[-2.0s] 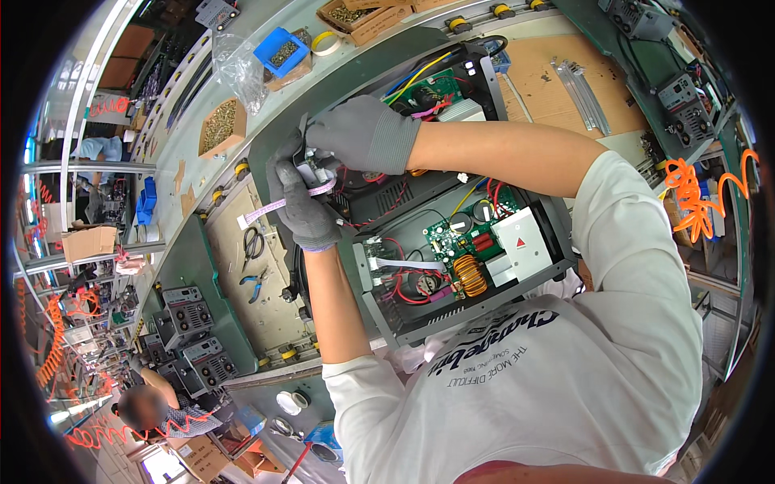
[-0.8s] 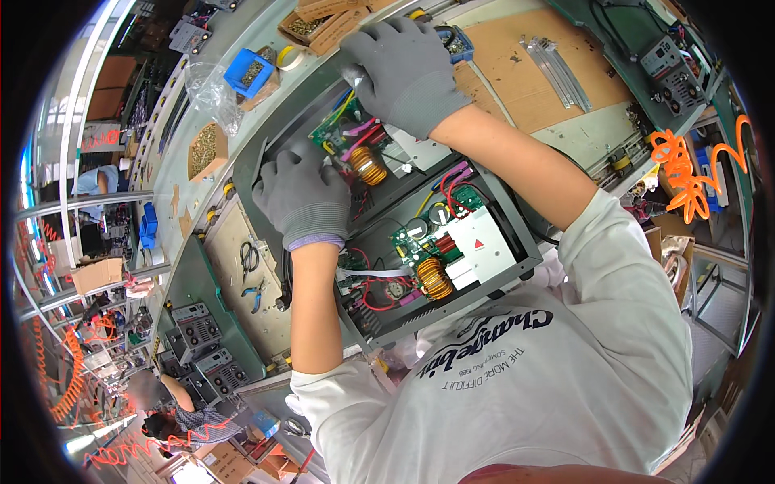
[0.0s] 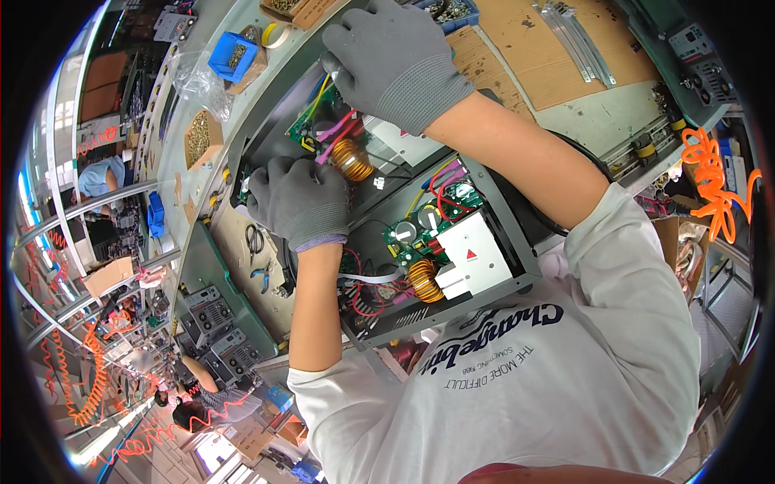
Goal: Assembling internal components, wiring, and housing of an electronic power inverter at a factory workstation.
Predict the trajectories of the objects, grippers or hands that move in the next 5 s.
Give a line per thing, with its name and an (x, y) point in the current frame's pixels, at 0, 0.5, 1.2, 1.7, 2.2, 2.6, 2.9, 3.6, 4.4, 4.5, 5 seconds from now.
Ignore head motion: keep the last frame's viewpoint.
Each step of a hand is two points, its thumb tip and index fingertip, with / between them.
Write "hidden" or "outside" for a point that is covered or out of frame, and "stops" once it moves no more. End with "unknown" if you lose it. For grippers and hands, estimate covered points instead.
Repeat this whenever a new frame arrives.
left hand: (320, 168)/(311, 168) (321, 166)/(311, 168) (314, 164)/(291, 150) (311, 156)/(267, 99) (311, 154)/(273, 100) (304, 157)/(266, 109) (258, 167)/(241, 142) (250, 255)/(242, 234) (301, 223)/(246, 205) (303, 224)/(247, 202) (303, 226)/(253, 196)
right hand: (336, 68)/(338, 39) (340, 81)/(345, 54) (346, 67)/(349, 49) (343, 62)/(354, 48) (335, 67)/(350, 54) (327, 71)/(344, 57) (331, 167)/(314, 163) (342, 204)/(326, 204) (292, 204)/(294, 193) stops

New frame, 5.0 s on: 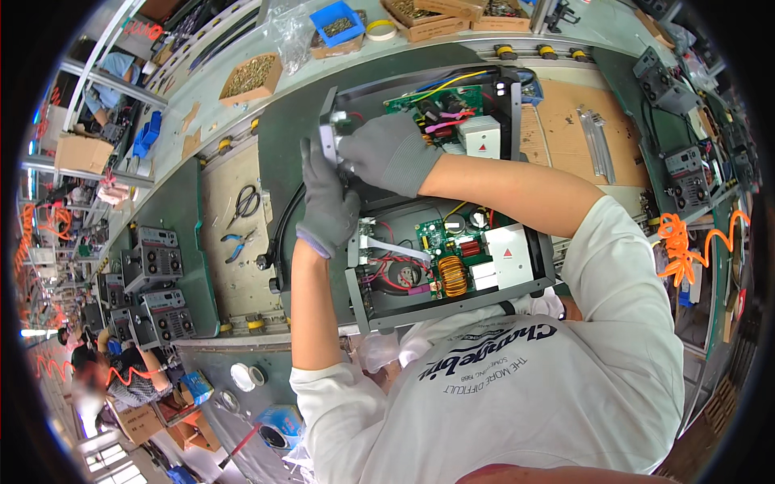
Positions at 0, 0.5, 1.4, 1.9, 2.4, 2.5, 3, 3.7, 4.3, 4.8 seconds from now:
left hand: (343, 192)/(314, 138) (345, 181)/(307, 123) (354, 162)/(347, 125) (355, 156)/(345, 149) (349, 153)/(334, 143) (345, 145)/(313, 123) (354, 143)/(314, 107) (355, 145)/(318, 107) (358, 149)/(320, 107) (353, 120)/(338, 95)
right hand: (351, 163)/(357, 156) (498, 171)/(475, 179) (482, 212)/(467, 217) (379, 145)/(369, 138) (366, 140)/(364, 130) (362, 126)/(364, 118) (351, 129)/(357, 122) (348, 129)/(351, 119) (343, 125)/(347, 114) (460, 69)/(460, 65)

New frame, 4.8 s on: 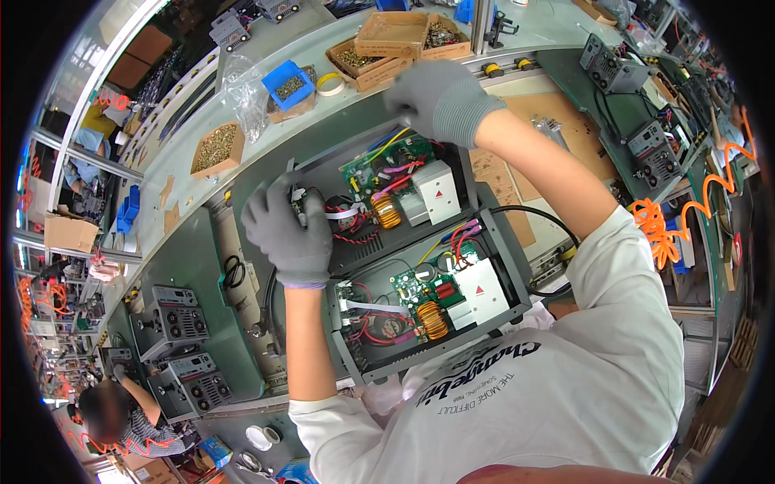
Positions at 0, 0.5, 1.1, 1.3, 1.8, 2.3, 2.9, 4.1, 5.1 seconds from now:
left hand: (311, 196)/(292, 175) (386, 148)/(371, 136) (398, 130)/(396, 116) (391, 127)/(385, 119) (399, 139)/(395, 133) (412, 125)/(401, 126) (396, 150)/(392, 128) (420, 141)/(415, 131) (428, 140)/(425, 133)
right hand: (401, 122)/(400, 117) (417, 111)/(416, 99) (423, 112)/(425, 99) (417, 127)/(413, 118) (427, 140)/(423, 132) (448, 167)/(448, 157) (446, 168)/(446, 160) (453, 163)/(454, 155) (449, 167)/(452, 160)

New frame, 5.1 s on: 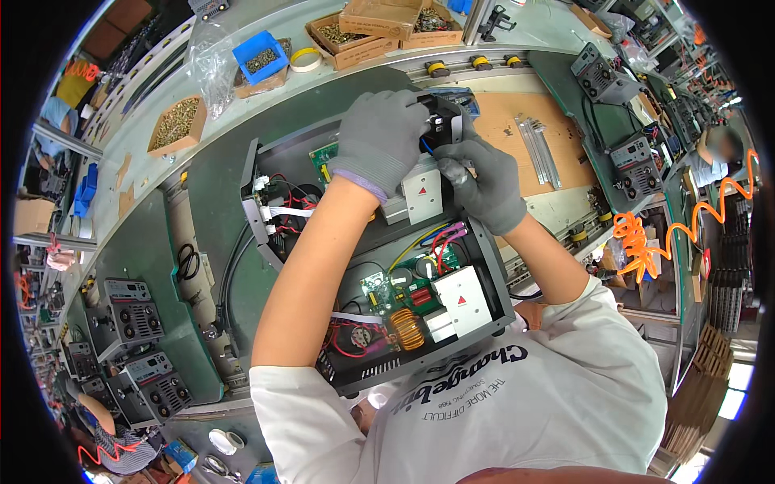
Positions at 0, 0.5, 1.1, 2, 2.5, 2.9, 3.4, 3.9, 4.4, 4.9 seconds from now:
open black inverter chassis with circuit board: (356, 184) (358, 185) (358, 182) (359, 185) (353, 175) (327, 149) (333, 177) (341, 177) (344, 180) (339, 188)
left hand: (419, 129)/(417, 122) (434, 155)/(433, 141) (415, 135)/(406, 125) (426, 131)/(416, 125) (296, 147)/(288, 107) (263, 201)/(220, 186) (310, 136)/(305, 104) (328, 126)/(319, 100) (341, 167)/(340, 122) (395, 113)/(394, 98)
right hand: (444, 163)/(446, 155) (461, 142)/(461, 130) (449, 151)/(451, 107) (454, 152)/(453, 119) (442, 148)/(449, 111) (401, 99)/(402, 107) (406, 120)/(412, 115) (387, 141)/(382, 118) (428, 147)/(428, 120) (420, 142)/(423, 121)

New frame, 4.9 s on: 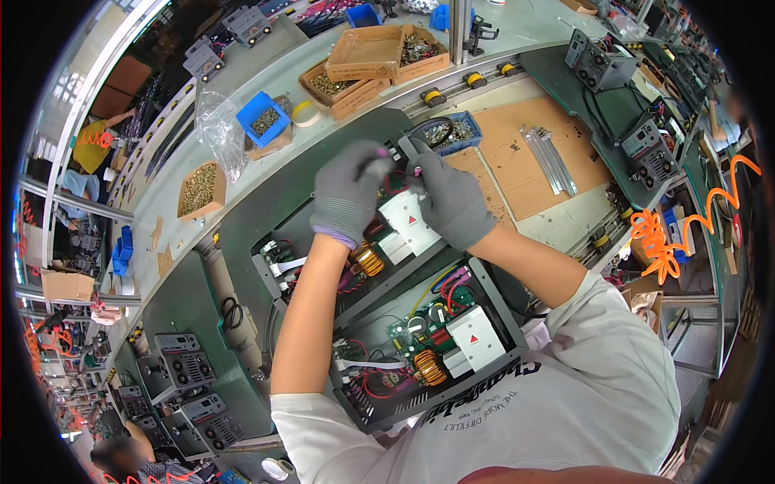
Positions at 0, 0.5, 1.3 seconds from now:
left hand: (390, 167)/(387, 153) (375, 168)/(372, 155) (372, 174)/(378, 155)

